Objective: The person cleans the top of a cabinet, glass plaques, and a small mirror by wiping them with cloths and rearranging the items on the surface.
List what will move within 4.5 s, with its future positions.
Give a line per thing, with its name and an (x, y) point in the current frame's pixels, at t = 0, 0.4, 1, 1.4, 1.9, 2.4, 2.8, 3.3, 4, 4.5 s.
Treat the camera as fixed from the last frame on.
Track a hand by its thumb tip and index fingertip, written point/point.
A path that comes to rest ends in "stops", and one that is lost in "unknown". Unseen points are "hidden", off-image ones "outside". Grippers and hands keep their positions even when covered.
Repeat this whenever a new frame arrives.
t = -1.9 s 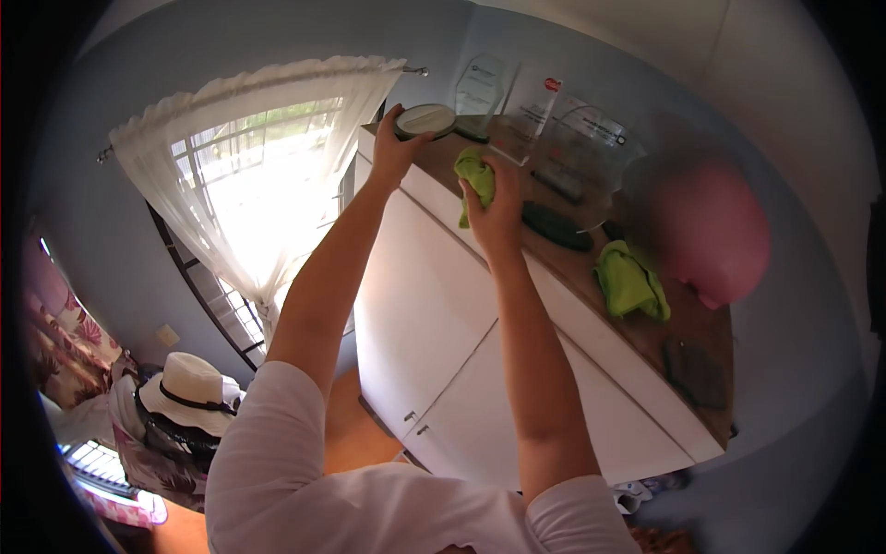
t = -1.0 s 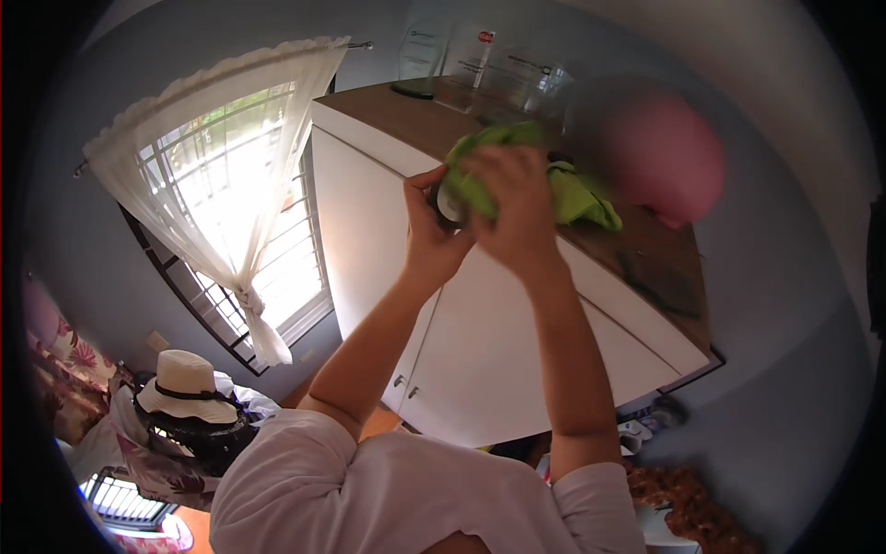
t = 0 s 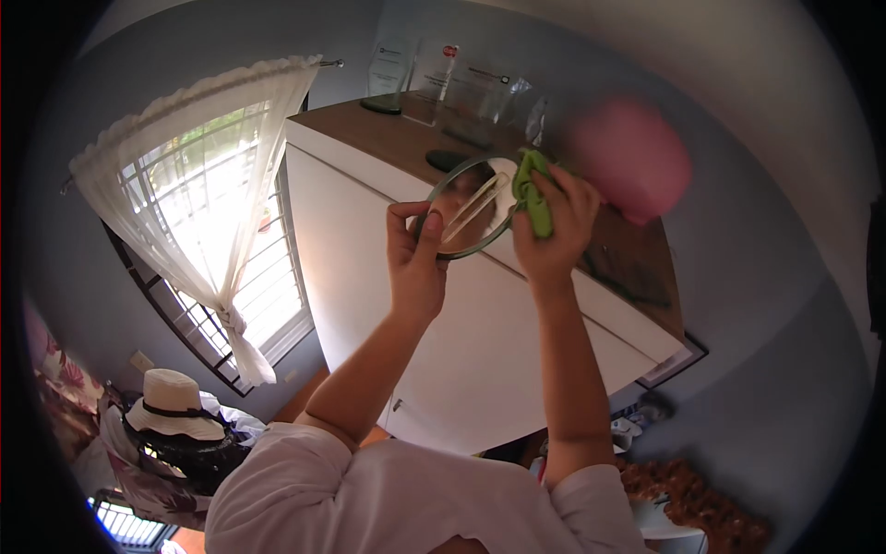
small oval mirror base: (468, 208) (469, 200) (481, 194) (487, 241) (544, 241) (576, 212) (641, 175) (635, 208) (622, 227) (614, 224)
green cleaning cloth: (533, 191) (518, 195) (486, 225) (529, 208) (602, 234) (597, 251) (631, 228) (681, 232) (684, 221) (684, 232)
left hand: (429, 216)/(424, 206) (425, 215)/(422, 204) (434, 216)/(433, 206) (464, 229)/(463, 222) (545, 284)/(551, 195) (582, 253)/(558, 187) (636, 186)/(628, 191) (638, 224)/(623, 197) (608, 231)/(617, 208) (616, 291)/(634, 240)
right hand: (525, 205)/(537, 177) (496, 224)/(511, 192) (471, 263)/(478, 230) (518, 218)/(536, 188) (619, 199)/(605, 196) (626, 223)/(607, 199) (666, 207)/(653, 201) (695, 218)/(702, 212) (684, 217)/(693, 206) (684, 213)/(691, 218)

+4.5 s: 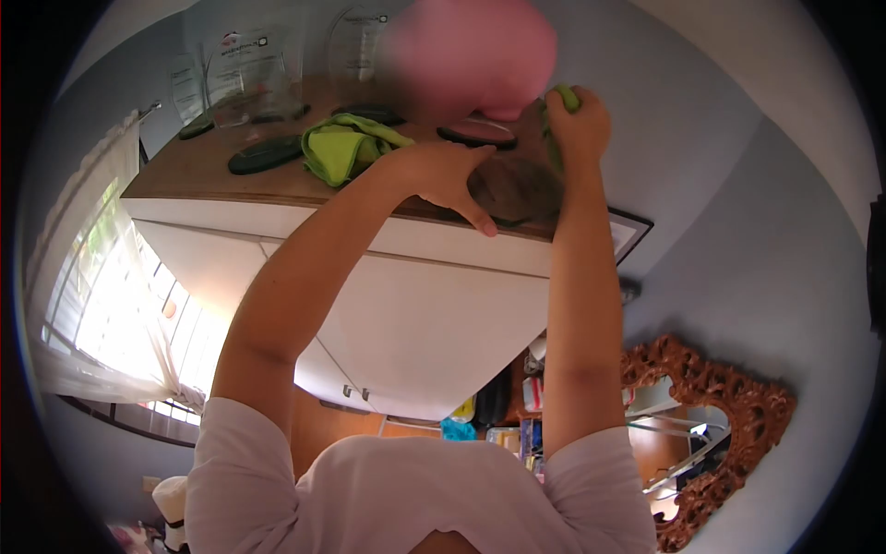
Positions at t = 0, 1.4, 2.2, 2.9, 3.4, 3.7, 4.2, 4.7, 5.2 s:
green cleaning cloth: (561, 114) (556, 162) (523, 125) (520, 133) (522, 143) (522, 152) (522, 155) (518, 120) (514, 117)
lime green cloth with dark trim: (346, 148) (346, 148) (346, 148) (346, 148) (346, 148) (346, 148) (346, 148) (373, 152) (339, 155)
faceted glass plaque panel: (511, 191) (504, 135) (496, 67) (490, 67) (488, 67) (489, 65) (490, 68) (486, 73) (494, 66)
left hand: (481, 229)/(492, 149) (503, 156)/(483, 132) (466, 37)/(469, 28) (466, 72)/(462, 69) (458, 100)/(457, 93) (468, 142)/(452, 97) (458, 147)/(454, 99) (391, 145)/(382, 119) (230, 114)/(210, 113)
right hand: (551, 90)/(566, 93) (529, 123)/(535, 116) (524, 71)/(528, 74) (521, 81)/(527, 82) (514, 99)/(517, 100) (499, 117)/(508, 106) (496, 118)/(507, 99) (519, 71)/(541, 65) (524, 71)/(541, 63)

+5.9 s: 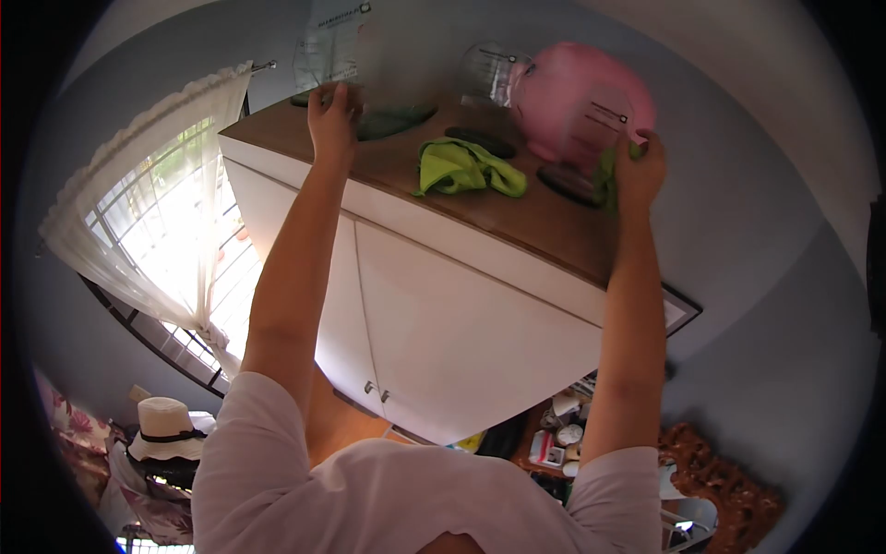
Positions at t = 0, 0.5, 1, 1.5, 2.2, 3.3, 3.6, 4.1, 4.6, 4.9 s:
green cleaning cloth: (609, 173) (651, 170) (653, 157) (642, 136) (495, 69) (417, 138) (419, 138) (427, 121) (432, 116) (422, 138)
lime green cloth with dark trim: (465, 169) (465, 169) (465, 169) (465, 169) (486, 183) (453, 179) stops
large glass plaque with dark oval base: (374, 66) (570, 126) (601, 151) (595, 160) (603, 164) stops
glass plaque with rectangular black base: (398, 77) (398, 77) (398, 77) (398, 77) (398, 77) (393, 76) (394, 73) (389, 68) (326, 62) (277, 87)
left hand: (344, 85)/(340, 84) (535, 122)/(526, 115) (573, 151)/(566, 145) (562, 155)/(554, 152) (506, 179)/(502, 150) (396, 83)/(385, 81) (393, 91)/(385, 90) (387, 80)/(388, 76) (329, 77)/(332, 72) (281, 101)/(286, 94)
right hand: (624, 134)/(640, 132) (683, 148)/(689, 150) (671, 133)/(679, 137) (663, 115)/(676, 122) (491, 41)/(534, 33) (412, 141)/(414, 119) (413, 140)/(415, 109) (428, 121)/(430, 93) (428, 103)/(449, 72) (426, 137)/(424, 132)

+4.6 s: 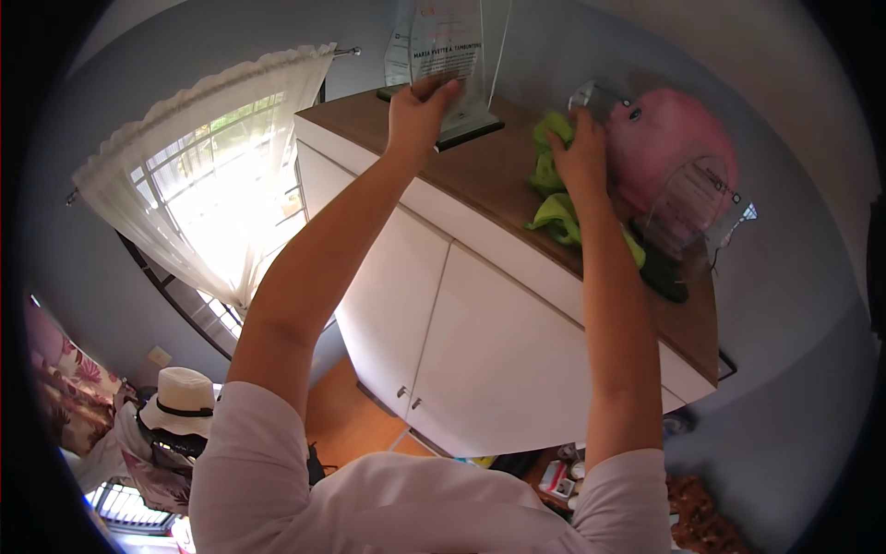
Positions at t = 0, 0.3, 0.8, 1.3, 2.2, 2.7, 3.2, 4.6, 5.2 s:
green cleaning cloth: (550, 150) (523, 164) (473, 130) (465, 122) (439, 139) (480, 196) (500, 153) (385, 246) (404, 248)
glass plaque with rectangular black base: (451, 66) (394, 82) (328, 77) (309, 73) (270, 95) (378, 84) (463, 107) stops
left hand: (455, 85)/(453, 79) (397, 100)/(400, 91) (330, 88)/(335, 76) (311, 84)/(316, 72) (275, 107)/(283, 92) (374, 101)/(384, 93) (460, 122)/(459, 115) (351, 173)/(359, 178) (393, 175)/(404, 170)
right hand: (548, 135)/(572, 107) (528, 164)/(525, 158) (477, 130)/(467, 120) (467, 114)/(465, 104) (438, 144)/(443, 136) (485, 168)/(472, 170) (504, 149)/(510, 138) (379, 236)/(399, 211) (405, 196)/(410, 173)

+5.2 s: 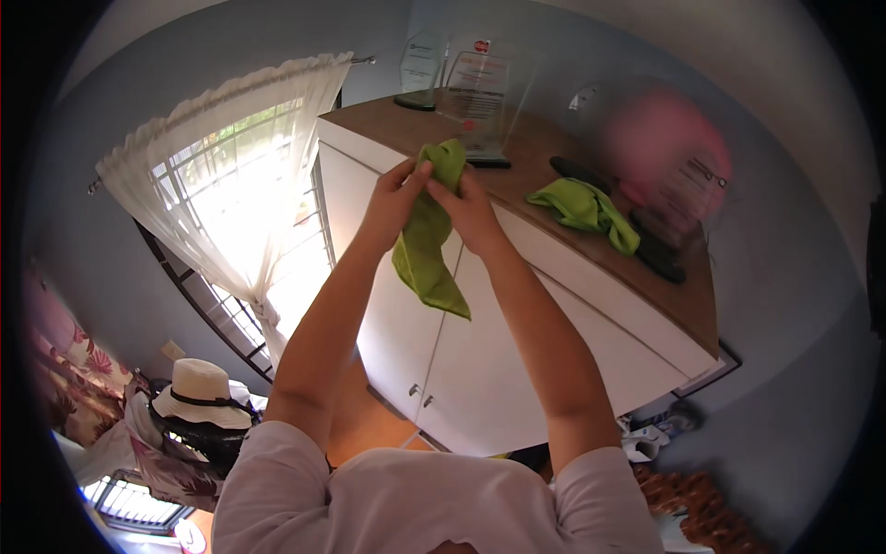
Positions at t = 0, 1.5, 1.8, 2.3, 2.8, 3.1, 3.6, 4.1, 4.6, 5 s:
green cleaning cloth: (429, 229) (467, 134) (480, 134) (484, 119) (493, 152) (496, 156) (505, 150) (511, 153) (499, 155) (496, 162)
glass plaque with rectangular black base: (480, 105) (514, 91) (473, 93) (476, 92) (487, 97) stops
left hand: (421, 164)/(429, 162) (446, 121)/(448, 118) (449, 121)/(448, 118) (448, 121)/(446, 120) (451, 138)/(441, 119) (459, 145)/(455, 123) (489, 143)/(480, 129) (484, 127)/(448, 107) (499, 140)/(454, 105) (497, 141)/(450, 110)
right hand: (431, 182)/(434, 164) (461, 68)/(466, 59) (494, 88)/(502, 77) (505, 65)/(522, 61) (509, 99)/(515, 109) (509, 102)/(518, 112) (544, 99)/(518, 113) (558, 104)/(535, 110) (548, 102)/(518, 111) (533, 91)/(496, 111)

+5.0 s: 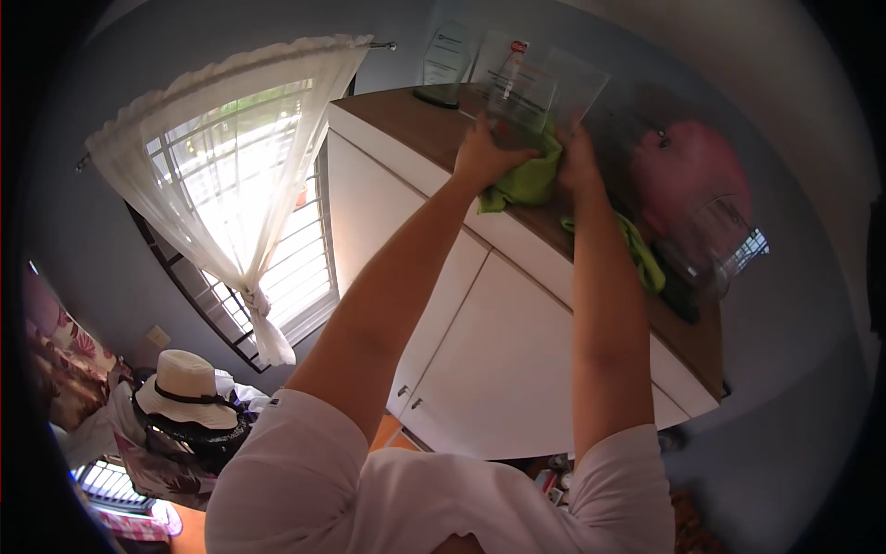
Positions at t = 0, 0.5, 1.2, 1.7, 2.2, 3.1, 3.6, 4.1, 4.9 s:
green cleaning cloth: (527, 177) (529, 185) (560, 176) (549, 198) (559, 195) (560, 193) (560, 205) (536, 182) (470, 186)
left hand: (534, 157)/(483, 114) (537, 160)/(478, 113) (528, 151)/(479, 111) (542, 176)/(477, 110) (544, 173)/(475, 110) (539, 168)/(473, 110) (538, 166)/(467, 108) (531, 147)/(519, 115) (462, 131)/(463, 108)
right hand: (578, 108)/(532, 121) (554, 124)/(536, 142) (575, 145)/(584, 121) (509, 140)/(512, 133) (533, 130)/(529, 137) (553, 169)/(550, 175) (546, 189)/(545, 185) (549, 130)/(536, 131) (554, 128)/(549, 126)

